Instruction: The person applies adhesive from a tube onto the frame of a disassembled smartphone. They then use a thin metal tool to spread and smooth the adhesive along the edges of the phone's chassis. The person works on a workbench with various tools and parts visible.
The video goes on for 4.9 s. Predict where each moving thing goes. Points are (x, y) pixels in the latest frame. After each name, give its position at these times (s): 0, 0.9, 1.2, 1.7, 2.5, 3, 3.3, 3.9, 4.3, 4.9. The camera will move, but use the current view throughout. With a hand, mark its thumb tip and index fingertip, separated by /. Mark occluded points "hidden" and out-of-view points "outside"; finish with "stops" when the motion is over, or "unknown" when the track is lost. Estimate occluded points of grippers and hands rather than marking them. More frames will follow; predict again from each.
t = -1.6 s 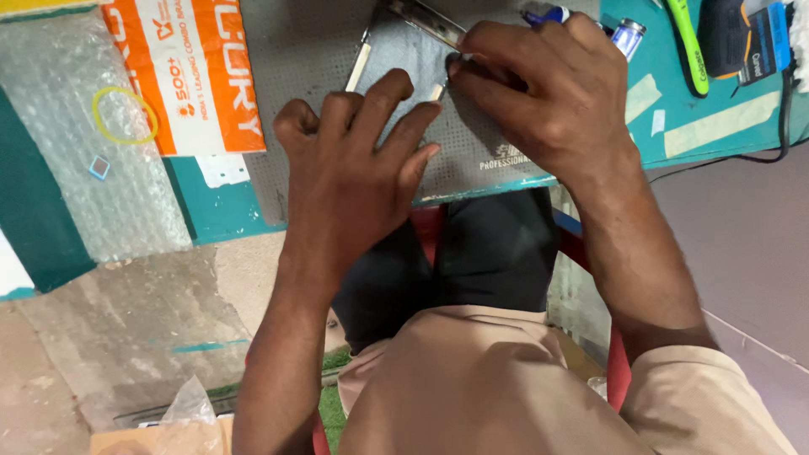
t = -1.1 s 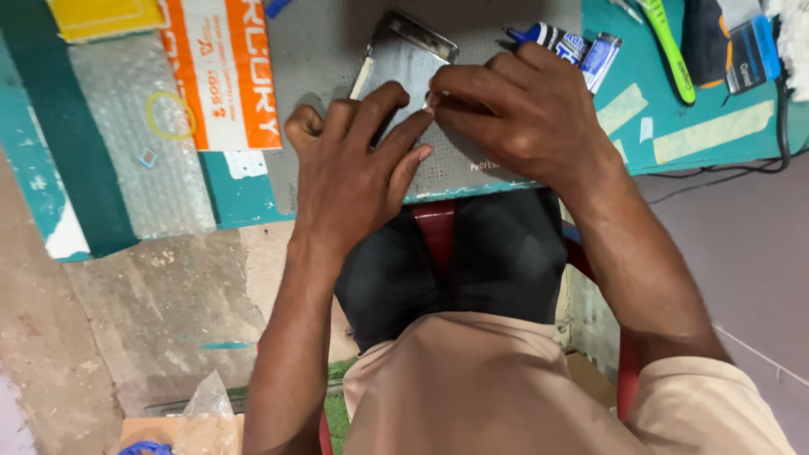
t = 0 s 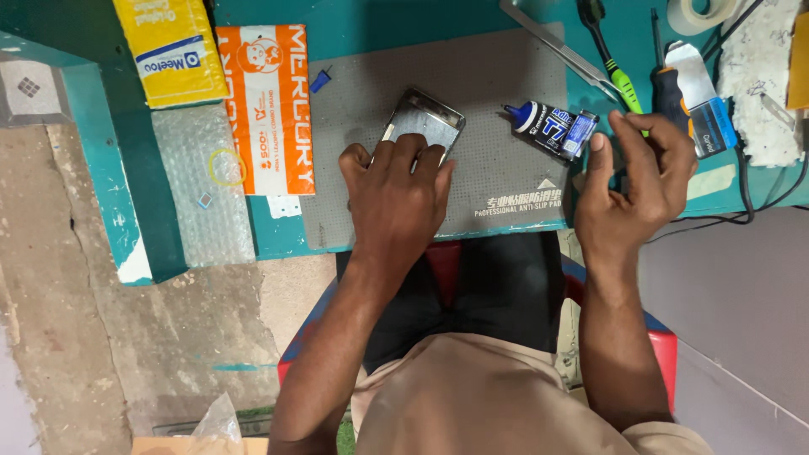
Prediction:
black and blue adhesive tube: (554, 129) (541, 125) (544, 130) (528, 123) (512, 160) (512, 159) (506, 156) (501, 153) (500, 150) (498, 145)
thin black stick: hidden (349, 116) (382, 119) stops
left hand: (452, 166)/(438, 153) (343, 129)/(336, 126) (417, 160)/(384, 121) (443, 189)/(397, 156) (431, 185)/(404, 162) stops
right hand: (597, 137)/(614, 123) (543, 149)/(576, 117) (554, 138)/(595, 117) (558, 149)/(592, 109) (550, 174)/(601, 156) (553, 175)/(597, 157) (549, 171)/(589, 152) (542, 165)/(583, 150) (539, 163)/(583, 148) (536, 160)/(584, 144)

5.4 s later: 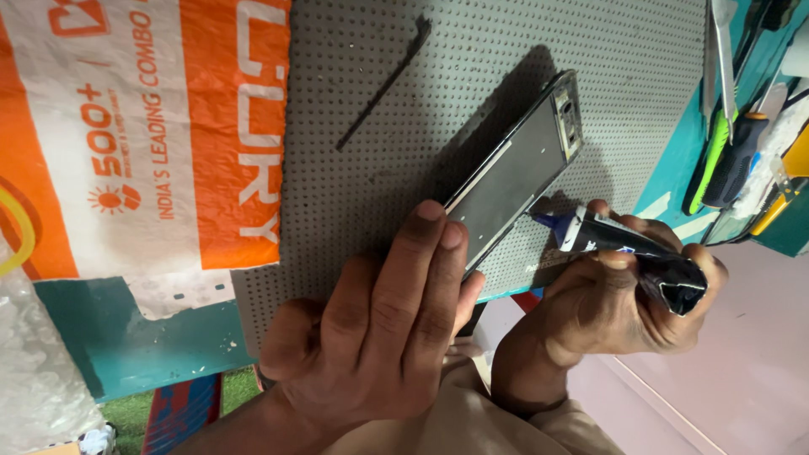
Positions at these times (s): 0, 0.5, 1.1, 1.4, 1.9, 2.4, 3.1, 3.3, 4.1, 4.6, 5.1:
black and blue adhesive tube: (628, 246) (632, 244) (639, 236) (725, 240) (658, 238) (654, 236) (659, 226) (665, 224) (676, 214) (686, 207) (693, 200)
right hand: (628, 243)/(692, 241) (632, 235)/(688, 239) (636, 234)/(707, 232) (714, 239)/(804, 228) (654, 234)/(733, 235) (649, 232)/(729, 234) (652, 226)/(728, 224) (658, 225)/(731, 221) (673, 213)/(739, 210) (679, 204)/(754, 198) (685, 194)/(769, 187)

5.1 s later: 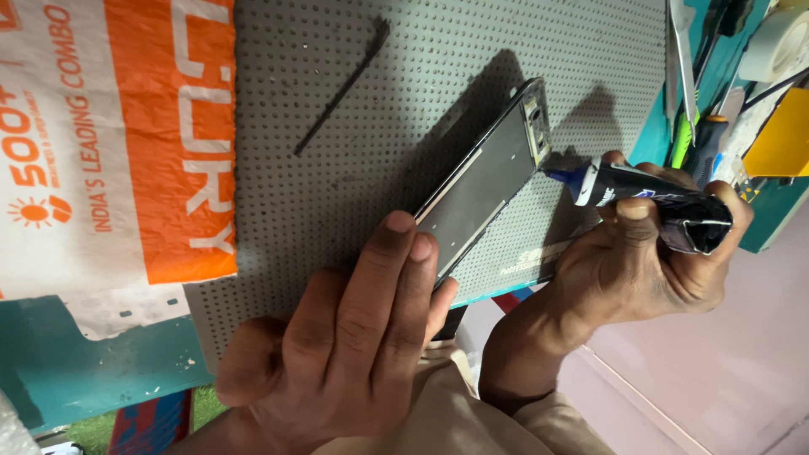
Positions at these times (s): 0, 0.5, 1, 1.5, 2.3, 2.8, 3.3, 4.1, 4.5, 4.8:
black and blue adhesive tube: (651, 195) (654, 188) (658, 184) (663, 185) (661, 182) (662, 182) (658, 185) (718, 205) (715, 200) (707, 213)
disassembled smartphone chassis: (470, 197) (469, 197) (470, 197) (471, 199) (474, 198) (478, 198) (481, 197) (471, 247) outside outside
left hand: (443, 271)/(408, 230) (441, 270)/(406, 229) (442, 272)/(405, 228) (443, 270)/(407, 229) (445, 272)/(407, 230) (444, 270)/(409, 229) (445, 267)/(409, 228) (440, 292)/(388, 228) (392, 137)/(424, 17) unknown
right hand: (642, 189)/(718, 180) (645, 186)/(717, 174) (646, 175)/(713, 168) (655, 181)/(724, 176) (652, 180)/(726, 173) (654, 179)/(728, 176) (649, 179)/(720, 175) (713, 212)/(750, 179) (727, 205)/(732, 175) (727, 221)/(753, 182)

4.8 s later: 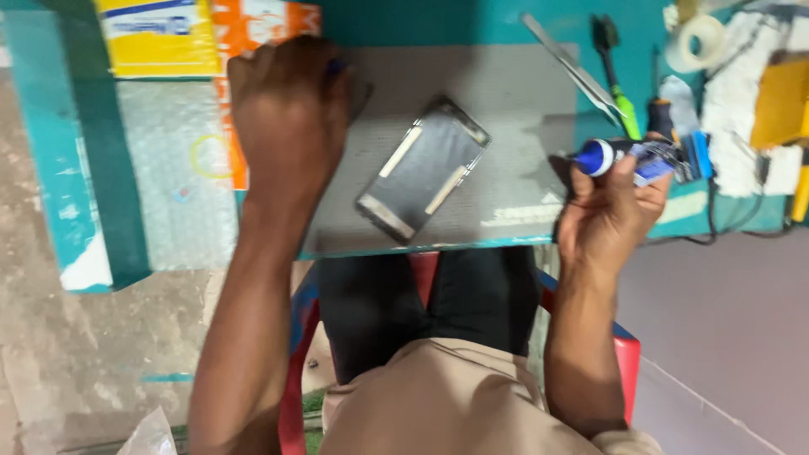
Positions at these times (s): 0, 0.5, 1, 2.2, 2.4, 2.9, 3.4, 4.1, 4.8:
black and blue adhesive tube: (626, 159) (590, 250) (588, 256) (571, 269) (574, 278) (576, 294) (582, 283) (594, 306) (590, 307)
small blue tube cap: (335, 70) (489, 260) (498, 264) (469, 270) (466, 273) (469, 287) (499, 290) (493, 301) (486, 313)
left hand: (339, 77)/(334, 51) (506, 267)/(505, 241) (510, 276)/(509, 248) (493, 276)/(492, 264) (494, 279)/(494, 268) (497, 297)/(499, 281) (507, 308)/(510, 281) (519, 308)/(518, 296) (514, 317)/(517, 306)
right hand: (629, 156)/(656, 132) (587, 252)/(606, 229) (585, 258)/(617, 243) (565, 269)/(606, 247) (558, 283)/(585, 259) (555, 291)/(571, 279) (557, 291)/(580, 266) (580, 309)/(595, 294) (569, 312)/(586, 289)

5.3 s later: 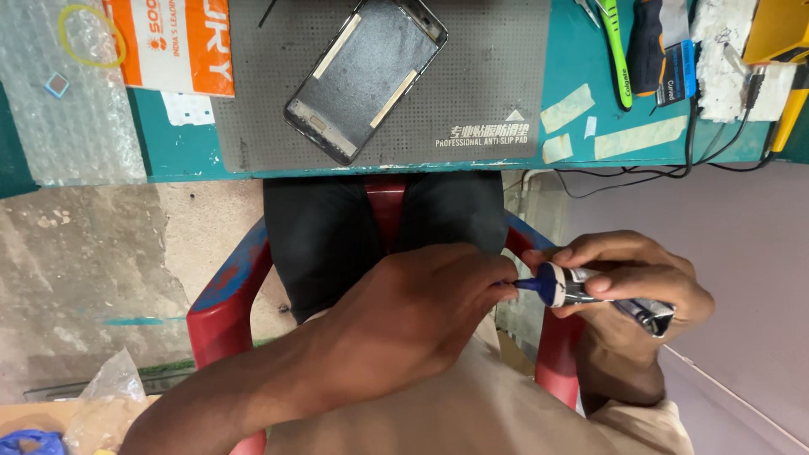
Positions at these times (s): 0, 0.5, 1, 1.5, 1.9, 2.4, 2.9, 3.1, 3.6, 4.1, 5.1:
black and blue adhesive tube: (599, 292) (603, 280) (607, 265) (607, 269) (606, 269) (609, 276) (609, 294) (609, 303) (607, 318) (606, 303) (591, 283)
small blue tube cap: (481, 286) (490, 286) (500, 287) (502, 291) (502, 293) (506, 289) hidden hidden hidden hidden hidden
left hand: (505, 300)/(509, 278) (505, 311)/(516, 272) (515, 316)/(522, 270) (518, 318)/(522, 273) (517, 318)/(526, 276) (518, 315)/(522, 279) (513, 306)/(512, 289) (511, 307)/(509, 293) (502, 313)/(506, 298) (487, 325)/(507, 292) (467, 323)/(494, 272)
right hand: (561, 294)/(594, 272) (570, 288)/(600, 259) (594, 283)/(598, 247) (593, 288)/(598, 255) (598, 290)/(596, 253) (592, 297)/(612, 252) (576, 301)/(611, 273) (575, 308)/(616, 288) (603, 336)/(612, 320) (566, 307)/(619, 278) (552, 294)/(584, 269)

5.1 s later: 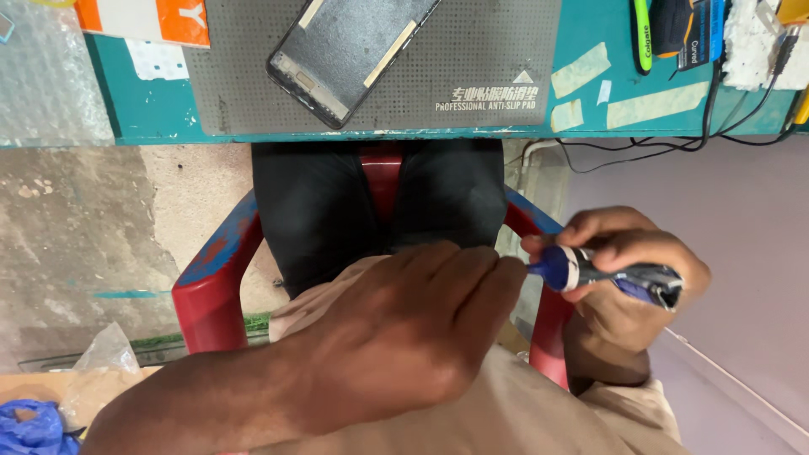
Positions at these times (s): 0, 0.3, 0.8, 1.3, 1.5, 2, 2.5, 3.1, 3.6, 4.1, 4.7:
black and blue adhesive tube: (607, 274) (598, 276) (604, 287) (609, 288) (607, 286) (597, 272) (608, 297) (582, 81) outside hidden hidden
left hand: (472, 316)/(506, 261) (478, 301)/(501, 266) (485, 323)/(513, 271) (484, 328)/(512, 281) (487, 327)/(512, 281) (497, 324)/(526, 265) (498, 319)/(507, 293) (472, 68)/(468, 54) outside outside outside
right hand: (564, 285)/(599, 258) (572, 294)/(595, 259) (574, 303)/(605, 264) (582, 304)/(614, 258) (583, 302)/(612, 258) (593, 300)/(595, 255) (574, 312)/(616, 270) (537, 96)/(580, 56) outside unknown

